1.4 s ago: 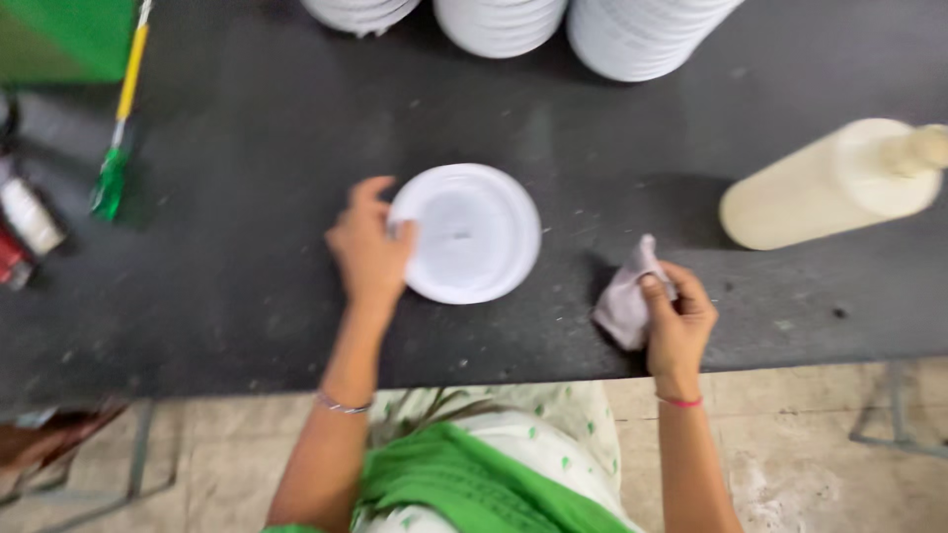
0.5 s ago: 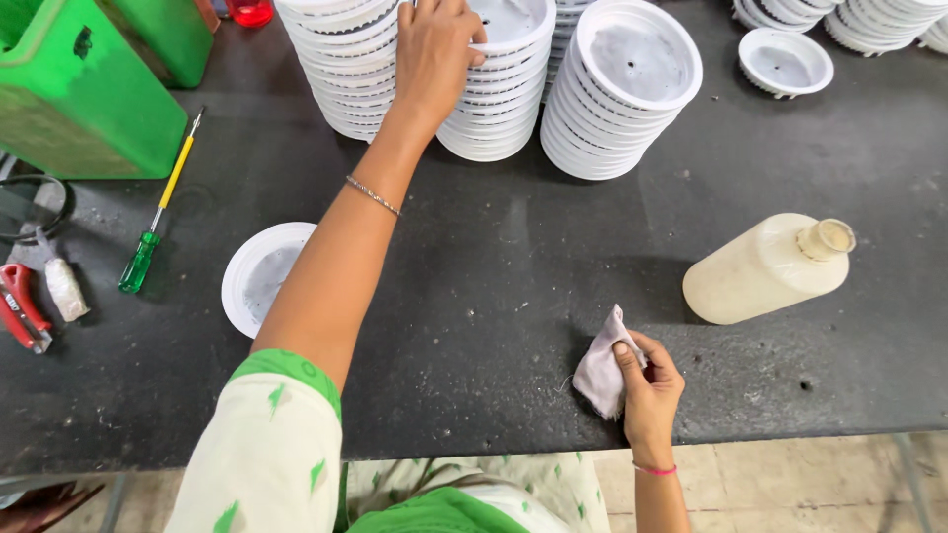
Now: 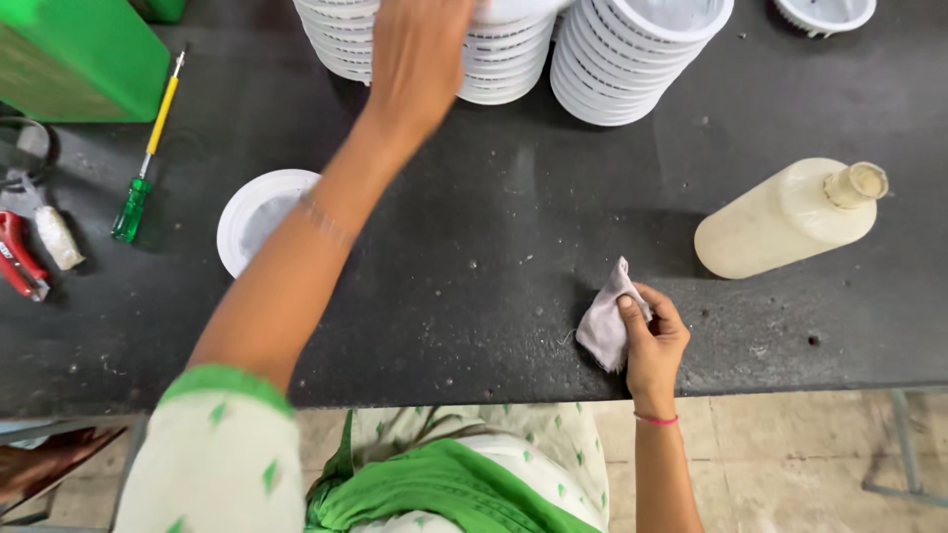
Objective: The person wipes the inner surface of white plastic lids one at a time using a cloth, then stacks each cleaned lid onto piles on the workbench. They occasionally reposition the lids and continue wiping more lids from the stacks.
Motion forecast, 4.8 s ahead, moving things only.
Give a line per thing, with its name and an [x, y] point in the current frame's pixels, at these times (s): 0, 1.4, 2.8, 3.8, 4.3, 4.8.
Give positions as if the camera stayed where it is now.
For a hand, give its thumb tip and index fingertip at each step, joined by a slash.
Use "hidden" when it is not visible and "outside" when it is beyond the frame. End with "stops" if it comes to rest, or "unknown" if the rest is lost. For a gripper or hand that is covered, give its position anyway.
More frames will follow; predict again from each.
small pale cloth: [609, 321] [526, 238] [423, 363] [507, 342] [541, 334] [544, 330]
white plastic lid: [504, 4] [479, 292] [477, 295] [477, 295] [483, 298] [486, 296]
left hand: [445, 69]/[463, 55] [438, 286]/[428, 267] [391, 304]/[375, 272] [395, 268]/[399, 261] [429, 275]/[429, 258] [431, 274]/[431, 257]
right hand: [627, 302]/[632, 289] [540, 250]/[533, 237] [461, 362]/[429, 360] [538, 363]/[515, 349] [548, 334]/[535, 323] [551, 325]/[543, 310]

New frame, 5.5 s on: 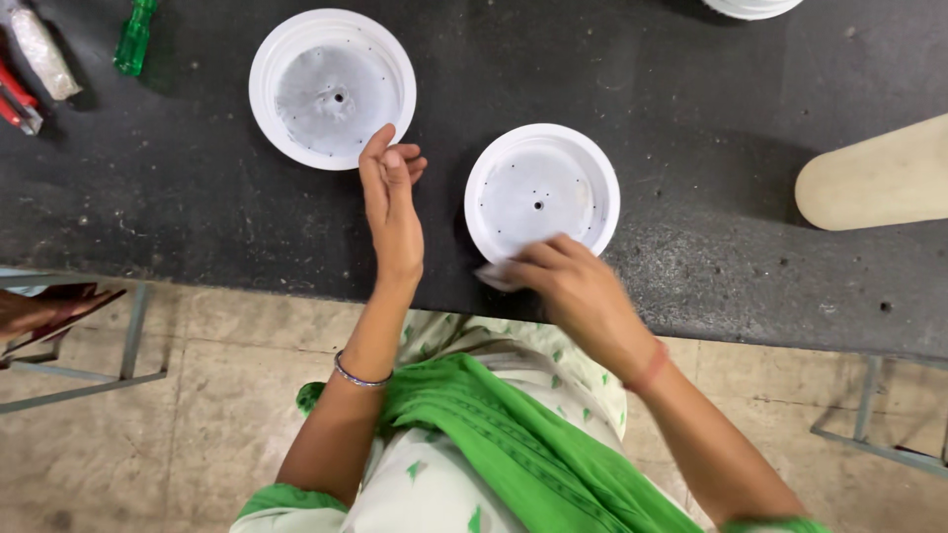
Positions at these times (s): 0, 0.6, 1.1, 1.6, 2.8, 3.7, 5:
small pale cloth: [498, 275] [739, 232] [734, 233] [735, 228] [703, 230] [691, 225] [616, 236]
white plastic lid: [541, 200] [541, 200] [544, 203] [369, 86] [339, 90] [335, 80] [335, 80]
white plastic lid: hidden hidden hidden hidden outside outside [556, 197]
left hand: [393, 156]/[396, 128] [421, 198]/[421, 183] [484, 185]/[463, 179] [314, 129]/[309, 138] [279, 92]/[249, 63] outside [508, 184]/[489, 143]
right hand: [547, 278]/[512, 268] [758, 218]/[770, 205] [758, 222]/[769, 210] [755, 219]/[766, 209] [730, 217]/[739, 202] [717, 213]/[725, 198] [638, 258]/[639, 238]

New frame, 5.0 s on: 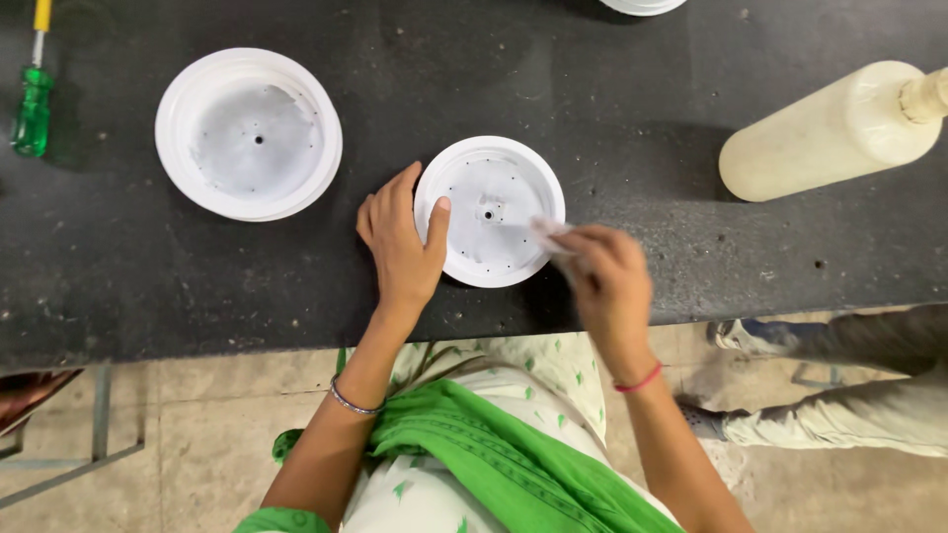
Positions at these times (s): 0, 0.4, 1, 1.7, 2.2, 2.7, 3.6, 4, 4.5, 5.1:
small pale cloth: [551, 240] [532, 170] [543, 204] [453, 131] [414, 209] [463, 276] [552, 220] [554, 202] [563, 290] [618, 234]
white plastic lid: [489, 212] [490, 210] [491, 207] [495, 201] [494, 198] [494, 198] [492, 202] [493, 201] [493, 202] [465, 207]
left hand: [441, 206]/[416, 170] [438, 203]/[426, 164] [440, 202]/[428, 165] [440, 202]/[394, 150] [373, 229]/[309, 183] [391, 188]/[370, 151] [434, 195]/[422, 170] [437, 195]/[428, 174] [422, 193]/[415, 173] [404, 219]/[383, 197]
right hand: [575, 257]/[571, 239] [558, 178]/[541, 174] [558, 216]/[548, 201] [465, 148]/[449, 136] [443, 217]/[420, 209] [497, 281]/[463, 271] [562, 228]/[553, 219] [574, 214]/[559, 201] [574, 274]/[564, 258] [629, 222]/[633, 208]

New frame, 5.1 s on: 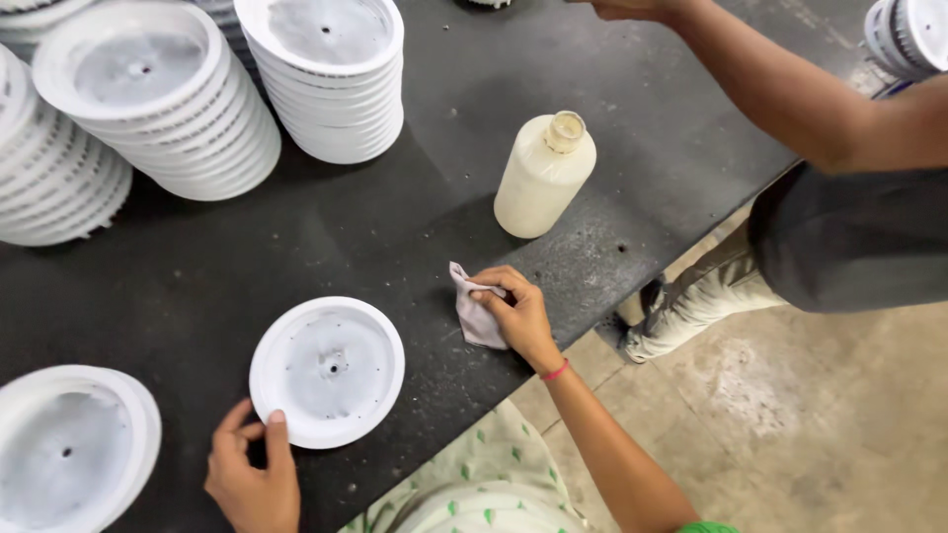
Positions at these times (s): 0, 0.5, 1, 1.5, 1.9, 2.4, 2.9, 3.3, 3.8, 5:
small pale cloth: [476, 311] [476, 309] [496, 297] [493, 298] [480, 309] [479, 308] [486, 303] stops
white plastic lid: [327, 372] [338, 365] [319, 381] [60, 440] [40, 454] [49, 448] [29, 459] stops
white plastic lid: [129, 61] [129, 61] [129, 61] [129, 61] [129, 61] [129, 61] [129, 61] [140, 48] [160, 142] [299, 379]
left hand: [280, 414]/[251, 406] [300, 410]/[274, 410] [258, 438]/[237, 426] [4, 526]/outside outside [3, 526]/outside [150, 233]/[94, 197] [189, 98]/[175, 87] [181, 205]/[193, 186] [272, 448]/[254, 433]
right hand: [478, 296]/[474, 284] [473, 292]/[472, 281] [497, 276]/[497, 263] [493, 278]/[494, 266] [477, 290]/[476, 278] [476, 290]/[475, 278] [483, 282]/[481, 271] stops

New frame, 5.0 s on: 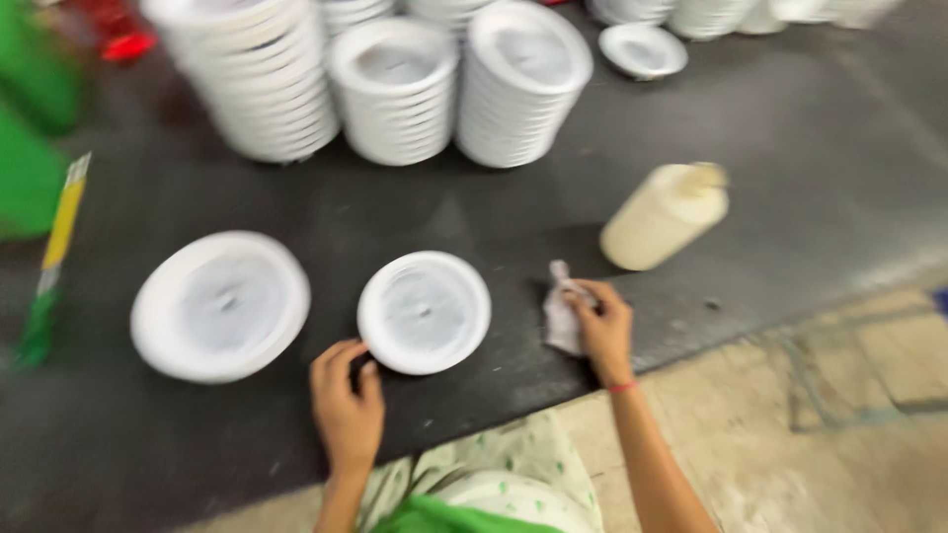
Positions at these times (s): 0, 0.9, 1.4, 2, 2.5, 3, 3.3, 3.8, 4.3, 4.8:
small pale cloth: [563, 312] [697, 168] [695, 149] [782, 309] [696, 152] [724, 178] [694, 203] [520, 302] [525, 300] [486, 330]
cream plastic bottle: [664, 216] [651, 216] [647, 209] [760, 235] [653, 208] [665, 205] [657, 214] stops
left hand: [369, 366]/[362, 347] [365, 366]/[362, 348] [359, 363]/[356, 346] [362, 365]/[360, 346] [361, 362]/[353, 341] [363, 362]/[356, 341] [359, 361]/[347, 342] [376, 326]/[355, 310] [373, 328]/[356, 313] [387, 335]/[359, 314]
right hand: [569, 296]/[572, 287] [683, 176]/[708, 170] [697, 160]/[717, 151] [809, 278]/[801, 259] [702, 178]/[719, 168] [709, 166]/[707, 157] [690, 206]/[680, 195] [531, 292]/[518, 282] [538, 282]/[528, 280] [485, 317]/[482, 304]

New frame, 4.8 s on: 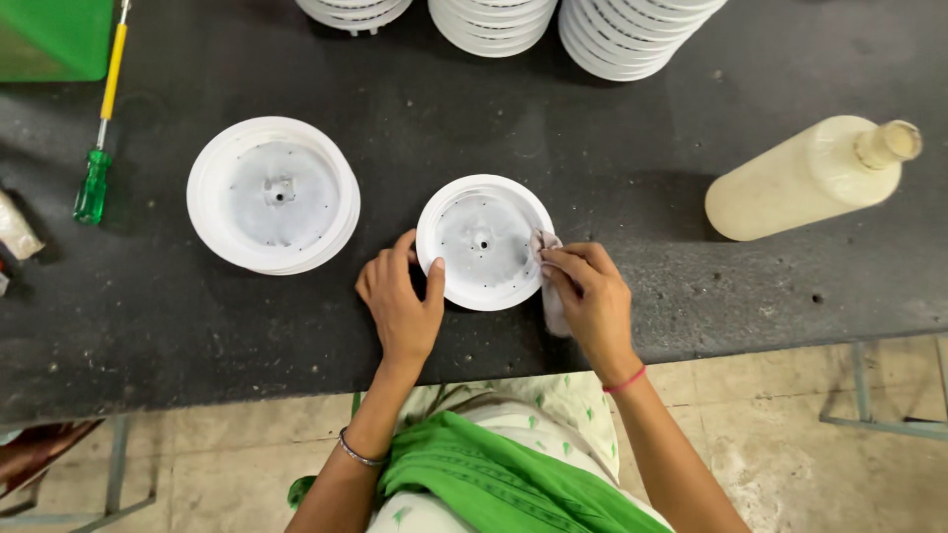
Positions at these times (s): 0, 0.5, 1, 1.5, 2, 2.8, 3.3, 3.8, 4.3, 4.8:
small pale cloth: [551, 281] [470, 171] [410, 249] [494, 304] [513, 284] hidden hidden [617, 267] [740, 123] outside
white plastic lid: [484, 243] [480, 241] [484, 237] [484, 237] [485, 238] [561, 258] stops
left hand: [441, 263]/[414, 235] [441, 259]/[415, 231] [407, 260]/[374, 221] [402, 256]/[376, 221] [435, 266]/[406, 232] [403, 254]/[367, 220] unknown
right hand: [553, 266]/[552, 251] [481, 186]/[473, 178] [432, 264]/[413, 253] [525, 318]/[492, 307] [525, 296]/[510, 282] [405, 245]/[395, 234] [488, 319]/[479, 310] [629, 288]/[625, 274] [754, 99]/outside outside

